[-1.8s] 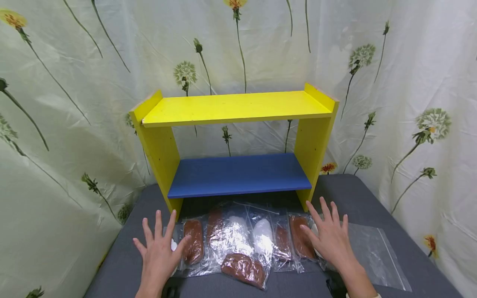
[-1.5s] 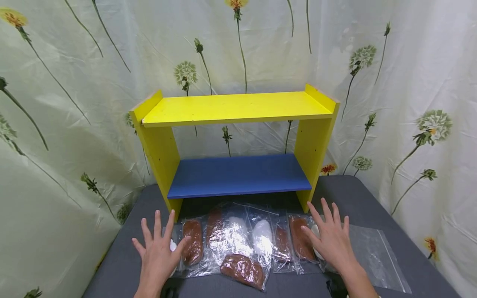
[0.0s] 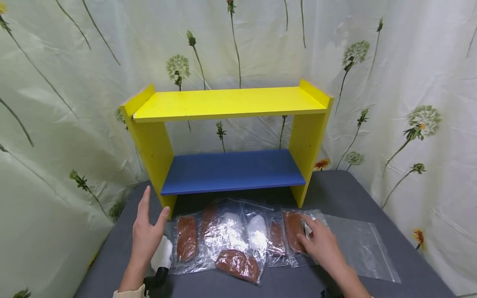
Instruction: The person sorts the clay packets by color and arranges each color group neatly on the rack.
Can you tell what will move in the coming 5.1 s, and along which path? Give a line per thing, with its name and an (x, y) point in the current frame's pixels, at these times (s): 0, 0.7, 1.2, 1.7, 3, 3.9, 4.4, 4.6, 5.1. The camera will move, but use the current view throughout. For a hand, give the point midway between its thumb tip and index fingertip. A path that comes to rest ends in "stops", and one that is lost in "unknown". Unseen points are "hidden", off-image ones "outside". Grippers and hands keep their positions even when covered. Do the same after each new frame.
brown clay packet in clear bag: (293, 229) (292, 228) (291, 227) (292, 223) (292, 198) (282, 172) (276, 150) (277, 135) (282, 105)
left hand: (154, 200) (152, 179) (154, 182) stops
right hand: (298, 227) (292, 234) (290, 234) (293, 231) (299, 210) (298, 184) (292, 160) (294, 147) (297, 114)

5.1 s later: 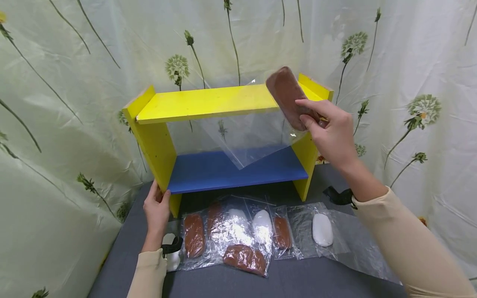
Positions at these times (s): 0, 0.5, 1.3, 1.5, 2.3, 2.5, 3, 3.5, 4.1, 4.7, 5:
brown clay packet in clear bag: (282, 101) (290, 77) (289, 91) (289, 90) (295, 92) stops
right hand: (298, 109) (298, 88) (297, 100) (298, 101) (301, 124) (300, 136) (296, 163) (294, 184) (289, 207) (281, 225) (276, 233)

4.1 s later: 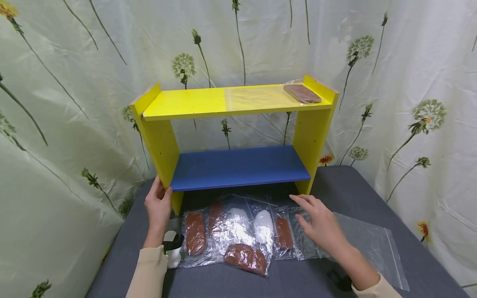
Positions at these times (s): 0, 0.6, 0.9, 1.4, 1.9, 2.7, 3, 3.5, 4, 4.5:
small brown clay packet in clear bag: (283, 233) (283, 233) (283, 233) (281, 234) (282, 232) (291, 223) (294, 221) (298, 215) (301, 209) (304, 198)
right hand: (292, 207) (283, 226) (278, 234) (272, 238) (275, 233) (288, 224) (290, 223) (293, 215) (297, 209) (302, 197)

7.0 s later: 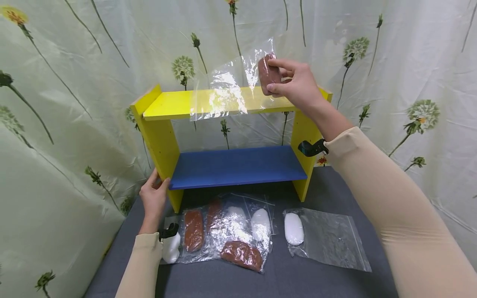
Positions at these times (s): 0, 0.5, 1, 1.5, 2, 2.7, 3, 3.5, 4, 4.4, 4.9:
small brown clay packet in clear bag: (265, 76) (264, 92) (263, 95) (263, 94) (264, 94) (267, 94) stops
right hand: (265, 73) (264, 92) (262, 99) (264, 99) (265, 99) (269, 102) (269, 108) (265, 134) (258, 165) (251, 188) (243, 214)

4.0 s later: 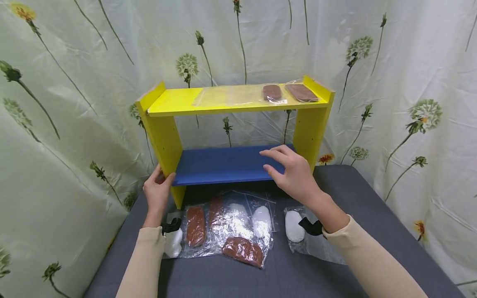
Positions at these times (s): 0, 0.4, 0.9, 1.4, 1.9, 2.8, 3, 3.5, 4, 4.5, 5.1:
wide brown clay packet in clear bag: (243, 251) (243, 251) (243, 251) (243, 251) (240, 249) (239, 251) (239, 251) (242, 243) (246, 234) (242, 228) (234, 206)
right hand: (260, 162) (253, 184) (245, 210) (241, 230) (240, 248) (237, 258) (239, 256) (241, 246) (244, 234) (245, 233) (239, 213)

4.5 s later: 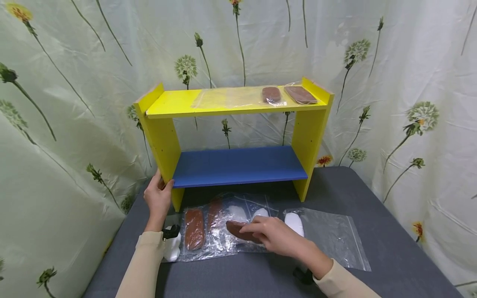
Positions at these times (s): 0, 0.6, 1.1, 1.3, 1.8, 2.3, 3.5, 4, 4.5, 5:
wide brown clay packet in clear bag: (241, 231) (234, 208) (227, 193) (224, 184) (222, 158) (224, 129) (237, 70) (240, 87) (239, 95) (239, 94)
right hand: (245, 235) (238, 215) (234, 199) (232, 190) (232, 166) (232, 139) (235, 77) (239, 91) (246, 101) (241, 102)

